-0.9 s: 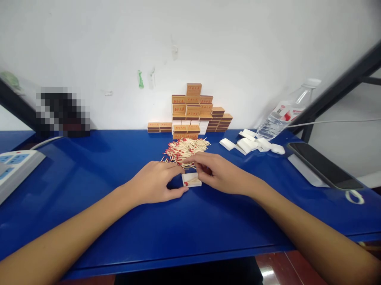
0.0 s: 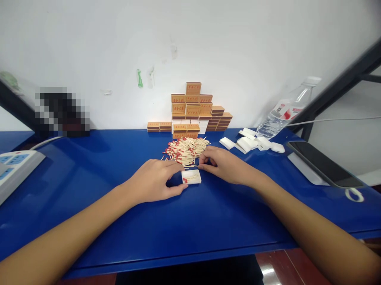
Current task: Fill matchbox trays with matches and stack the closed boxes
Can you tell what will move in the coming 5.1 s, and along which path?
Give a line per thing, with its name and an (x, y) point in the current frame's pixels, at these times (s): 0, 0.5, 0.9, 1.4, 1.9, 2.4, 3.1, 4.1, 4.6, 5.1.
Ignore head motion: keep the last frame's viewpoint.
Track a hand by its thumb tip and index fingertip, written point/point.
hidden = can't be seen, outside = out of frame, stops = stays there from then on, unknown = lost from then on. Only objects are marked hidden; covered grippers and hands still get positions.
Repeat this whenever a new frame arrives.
white matchbox tray: (191, 177) (191, 180) (193, 185) (190, 179) (189, 176) (189, 185) (185, 185) (173, 166) (179, 169) (178, 171)
left hand: (185, 184)/(182, 175) (185, 187)/(182, 180) (186, 192)/(183, 184) (185, 185)/(181, 180) (184, 183)/(181, 176) (183, 191)/(180, 184) (177, 193)/(174, 186) (166, 173)/(164, 167) (171, 175)/(169, 170) (172, 177)/(169, 172)
right hand: (200, 165)/(203, 167) (195, 164)/(197, 166) (192, 166)/(195, 168) (194, 157)/(192, 158) (193, 165)/(194, 167) (194, 167)/(196, 168) (188, 171)/(192, 173) (191, 163)/(193, 167) (192, 160)/(192, 164) (195, 165)/(196, 168)

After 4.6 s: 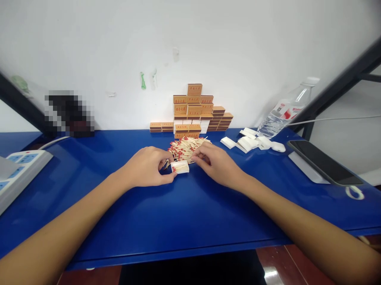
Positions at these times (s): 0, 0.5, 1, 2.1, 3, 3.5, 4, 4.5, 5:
white matchbox tray: (180, 167) (180, 169) (184, 172) (187, 173) (188, 175) (189, 170) stops
left hand: (174, 173)/(171, 169) (174, 175)/(171, 170) (177, 177)/(174, 173) (180, 178)/(176, 174) (182, 181)/(179, 176) (182, 176)/(181, 168) stops
right hand: (193, 159)/(193, 162) (196, 164)/(198, 166) (193, 161)/(193, 164) (213, 150)/(218, 152) (208, 152)/(206, 151) (204, 156)/(205, 159) (192, 173)/(192, 173) stops

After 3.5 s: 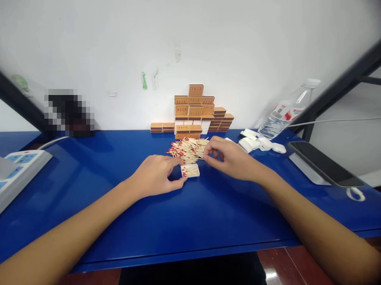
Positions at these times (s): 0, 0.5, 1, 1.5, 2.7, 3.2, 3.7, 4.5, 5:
white matchbox tray: (190, 170) (189, 173) (189, 173) (189, 172) (188, 162) (187, 161) (186, 183) stops
left hand: (184, 176)/(182, 168) (183, 179)/(182, 170) (183, 178)/(183, 170) (183, 177)/(183, 168) (169, 159)/(166, 155) (166, 157)/(166, 154) (172, 170)/(167, 167) (183, 195)/(176, 181) (183, 190)/(176, 182)
right hand: (205, 157)/(207, 160) (193, 173)/(194, 174) (194, 171)/(195, 174) (195, 172)/(194, 176) (198, 161)/(195, 163) (192, 170)/(193, 162) (193, 167)/(194, 166) (192, 166)/(194, 166) (194, 166)/(198, 167)

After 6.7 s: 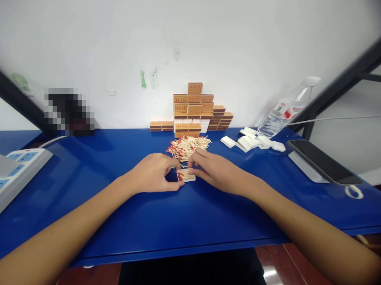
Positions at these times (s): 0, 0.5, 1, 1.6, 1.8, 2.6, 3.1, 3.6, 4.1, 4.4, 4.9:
white matchbox tray: (186, 176) (186, 175) (187, 178) (183, 164) (186, 170) (179, 153) (177, 149) (176, 146) stops
left hand: (182, 182)/(176, 175) (182, 182)/(176, 175) (185, 184)/(173, 180) (178, 173)/(177, 165) (181, 176)/(181, 168) (174, 159)/(173, 151) (172, 156)/(170, 148) (172, 154)/(169, 147) stops
right hand: (189, 171)/(192, 170) (191, 172)/(194, 174) (185, 173)/(188, 175) (193, 159)/(193, 162) (194, 163)/(193, 164) (193, 159)/(192, 161) (189, 167)/(191, 169) (187, 163)/(189, 166) (182, 164)/(182, 164) (182, 165)/(184, 164) (189, 161)/(191, 163)

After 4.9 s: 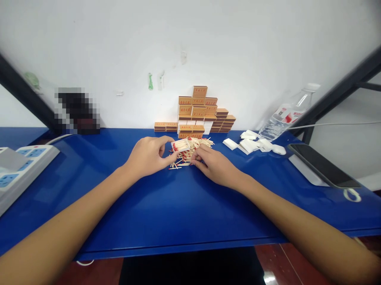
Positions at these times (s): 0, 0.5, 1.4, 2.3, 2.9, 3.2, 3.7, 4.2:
right hand: (193, 161)/(195, 163) (186, 165)/(187, 162) (193, 163)/(195, 165) (194, 163)/(196, 164) (192, 161)/(195, 164) (186, 166)/(188, 166) (188, 168)/(191, 169) (191, 166)/(193, 169)

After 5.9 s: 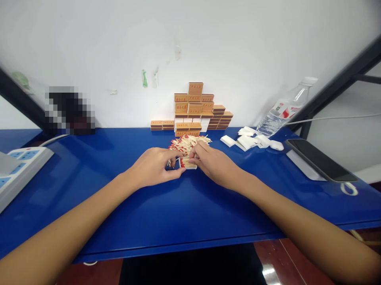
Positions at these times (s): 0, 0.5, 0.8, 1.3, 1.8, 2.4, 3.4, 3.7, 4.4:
white matchbox tray: (188, 164) (188, 160) (188, 158) (187, 156) (194, 168) (194, 168) (194, 168) (194, 168) (198, 155)
orange-brown matchbox sleeve: (219, 108) (219, 108) (219, 108) (219, 108) (219, 108) (218, 107) (234, 94) (186, 142) (178, 148)
left hand: (182, 169)/(184, 160) (183, 166)/(184, 157) (182, 165)/(183, 157) (182, 163)/(181, 155) (190, 174)/(189, 164) (180, 154)/(178, 144) (168, 144)/(168, 136) (180, 154)/(178, 136) (175, 156)/(175, 145)
right hand: (190, 159)/(192, 161) (193, 154)/(193, 156) (195, 153)/(196, 152) (207, 137)/(208, 142) (224, 107)/(230, 112) (223, 105)/(229, 108) (233, 96)/(237, 100) (191, 137)/(198, 145) (201, 165)/(200, 153)

